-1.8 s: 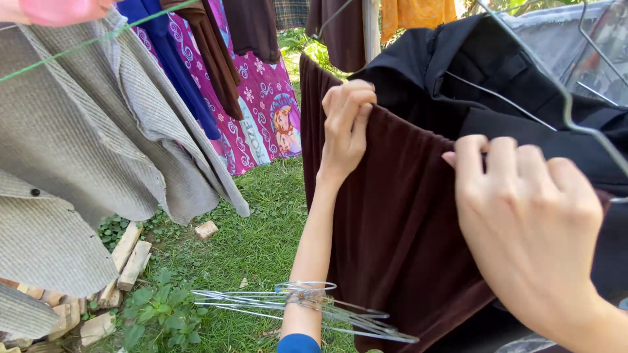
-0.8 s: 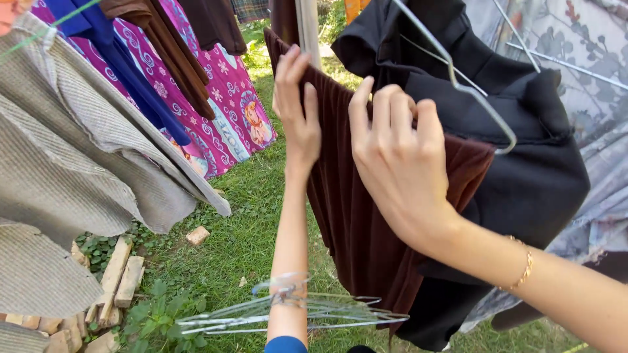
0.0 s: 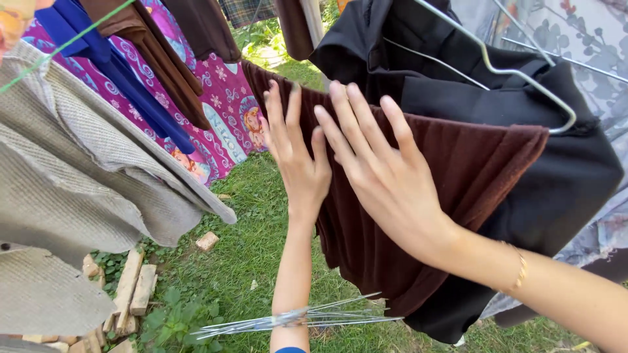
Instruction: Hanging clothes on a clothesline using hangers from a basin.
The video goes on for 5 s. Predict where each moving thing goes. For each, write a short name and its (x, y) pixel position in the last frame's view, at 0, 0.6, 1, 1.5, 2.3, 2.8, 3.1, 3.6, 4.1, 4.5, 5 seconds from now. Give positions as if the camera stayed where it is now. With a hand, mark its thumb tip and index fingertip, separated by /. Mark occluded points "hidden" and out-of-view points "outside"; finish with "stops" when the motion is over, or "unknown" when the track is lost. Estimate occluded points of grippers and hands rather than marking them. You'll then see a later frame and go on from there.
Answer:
maroon velvet garment on a hanger: (388, 201) (335, 157) stops
bunch of wire hangers: (292, 318) outside outside outside outside outside outside outside outside outside outside
left hand: (314, 120)/(287, 86) (344, 179)/(316, 142) (596, 247)/(568, 187) outside outside outside outside outside outside outside outside
right hand: (353, 151)/(329, 100) (366, 228)/(371, 174) (577, 291)/outside outside outside outside outside outside outside outside outside

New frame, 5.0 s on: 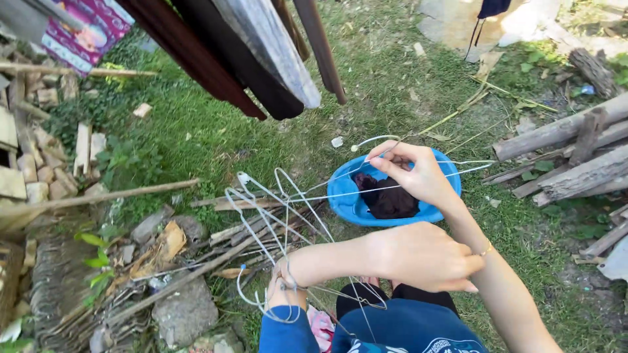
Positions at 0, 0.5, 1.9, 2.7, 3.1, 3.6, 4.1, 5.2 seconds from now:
bunch of wire hangers: (289, 255) (301, 272) (346, 295) (334, 262) (340, 285) (345, 297) (315, 317) (316, 312)
single wire hanger: (388, 176) (409, 164) (341, 215) (336, 210) (336, 195) (336, 166) (293, 146) (210, 158)
brown buttoned shirt: (392, 201) (392, 201) (392, 201) (388, 201) (395, 186) (374, 153) (328, 168) (268, 178)
left hand: (472, 289)/(455, 265) (487, 294)/(482, 273) (363, 201)/(362, 202) (340, 212)/(339, 207) (364, 221)/(356, 201) (375, 193)/(354, 163) (330, 196)/(318, 179) (271, 212)/(238, 198)
right hand: (377, 162)/(373, 160) (404, 155)/(406, 149) (396, 200)/(399, 194) (396, 203)/(393, 187) (398, 197)/(391, 185) (367, 178)/(351, 155) (389, 168)/(379, 169) (307, 136)/(268, 155)

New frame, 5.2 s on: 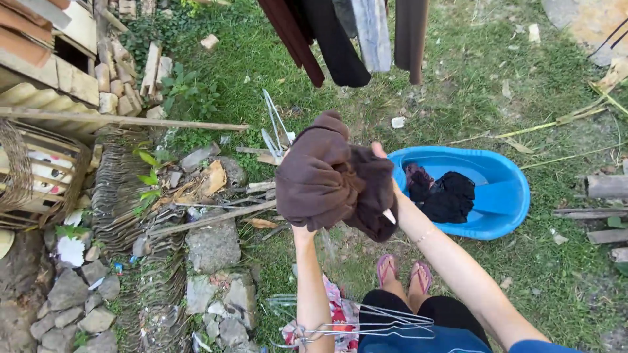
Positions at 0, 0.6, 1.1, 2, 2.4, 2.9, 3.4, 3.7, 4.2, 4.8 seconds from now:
bunch of wire hangers: (339, 319) (276, 291) (280, 276) (260, 250) (249, 269) (290, 284) (281, 259) (252, 265) (254, 260) (241, 265)
single wire hanger: (280, 137) (208, 142) (185, 154) (182, 148) (225, 133) (242, 142) (235, 123) (220, 123) (272, 153) (284, 148)
brown buttoned shirt: (332, 178) (277, 159) (254, 153) (253, 147) (274, 161) (284, 158) (257, 168) (238, 190) (206, 170) (212, 161)
left hand: (322, 206)/(295, 183) (270, 162)/(243, 147) (252, 153)/(221, 145) (262, 153)/(245, 137) (268, 166)/(257, 148) (291, 178)/(277, 164) (250, 163)/(247, 152) (223, 150)/(218, 137) (198, 152)/(197, 144) (181, 144)/(173, 145)
right hand: (383, 142)/(337, 151) (285, 136)/(285, 128) (278, 118)/(273, 127) (288, 150)/(272, 154) (278, 128)/(279, 123) (290, 126)/(294, 118) (258, 125)/(253, 104) (223, 152)/(207, 139) (259, 127)/(260, 128) (262, 143)/(267, 133)

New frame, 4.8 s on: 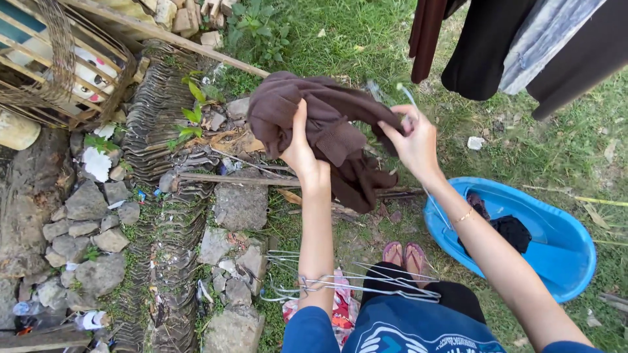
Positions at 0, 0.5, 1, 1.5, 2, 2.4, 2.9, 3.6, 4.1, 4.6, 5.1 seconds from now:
bunch of wire hangers: (339, 279) (338, 271) (332, 281) (330, 286) (330, 292) (325, 284) (312, 303) (325, 286) (321, 251) (326, 255) (328, 260)
single wire hanger: (407, 142) (401, 147) (441, 131) (367, 128) (367, 134) (387, 116) (394, 105) (414, 82) (428, 97) (433, 112) (428, 149)
brown buttoned shirt: (319, 132) (318, 133) (327, 141) (299, 131) (324, 140) (348, 152) (369, 166) (393, 153) (383, 143) (391, 144) (363, 146)
left hand: (301, 105)/(284, 99) (284, 97)/(281, 89) (257, 126)/(269, 111) (258, 132)/(275, 114) (284, 137)/(289, 117) (284, 124)/(270, 106) (310, 146)/(302, 171) (342, 139)/(341, 133) (320, 90)/(336, 100) (321, 83)/(349, 78) (303, 85)/(312, 76)
right hand: (382, 128)/(390, 117) (370, 143)/(375, 137) (413, 117)/(422, 129) (337, 155)/(346, 126) (354, 157)/(360, 133) (394, 147)/(400, 134) (405, 131)/(408, 115) (420, 119)/(423, 104) (415, 133)/(421, 123) (418, 152)/(428, 140) (430, 168)/(433, 154)

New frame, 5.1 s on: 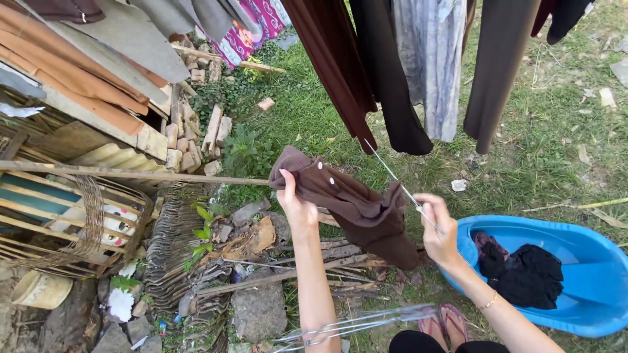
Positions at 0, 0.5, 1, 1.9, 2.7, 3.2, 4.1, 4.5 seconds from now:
bunch of wire hangers: (343, 327) (333, 328) (330, 320) (313, 342) outside (340, 328) outside outside
single wire hanger: (407, 194) (360, 143) (341, 207) (304, 202) (343, 209) (376, 176) (577, 187) outside
brown buttoned shirt: (348, 206) (332, 193) (331, 190) (332, 230) (383, 227) (382, 224) outside outside
left hand: (283, 169)/(291, 161) (297, 163)/(302, 157) (275, 156)/(282, 150) (266, 175)/(263, 174) (314, 207)/(313, 192) (331, 170)/(327, 168) (507, 185)/(492, 137) outside
right hand: (415, 211)/(414, 197) (422, 211)/(411, 203) (378, 239)/(369, 225) (306, 199)/(312, 203) (313, 180)/(315, 183) (459, 173)/(451, 153) outside outside

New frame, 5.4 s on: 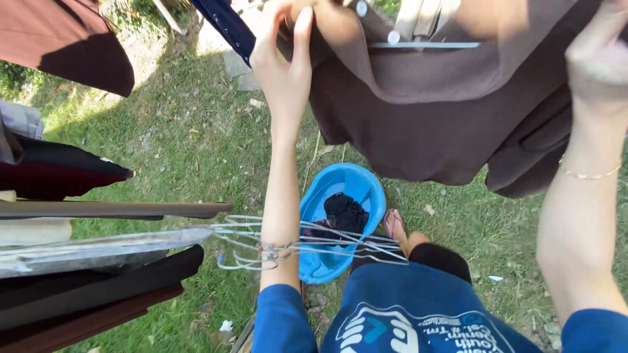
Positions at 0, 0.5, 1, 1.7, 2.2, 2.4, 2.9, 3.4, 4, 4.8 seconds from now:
bunch of wire hangers: (299, 243) (316, 185) (317, 164) (296, 83) (229, 20) (220, 11) outside outside outside (313, 123)
single wire hanger: (417, 43) outside outside outside outside outside outside outside hidden hidden
brown buttoned shirt: (432, 103) (399, 6) outside outside outside outside outside outside outside hidden
left hand: (304, 14)/(292, 5) outside outside outside outside outside outside outside outside (179, 26)/(179, 18)

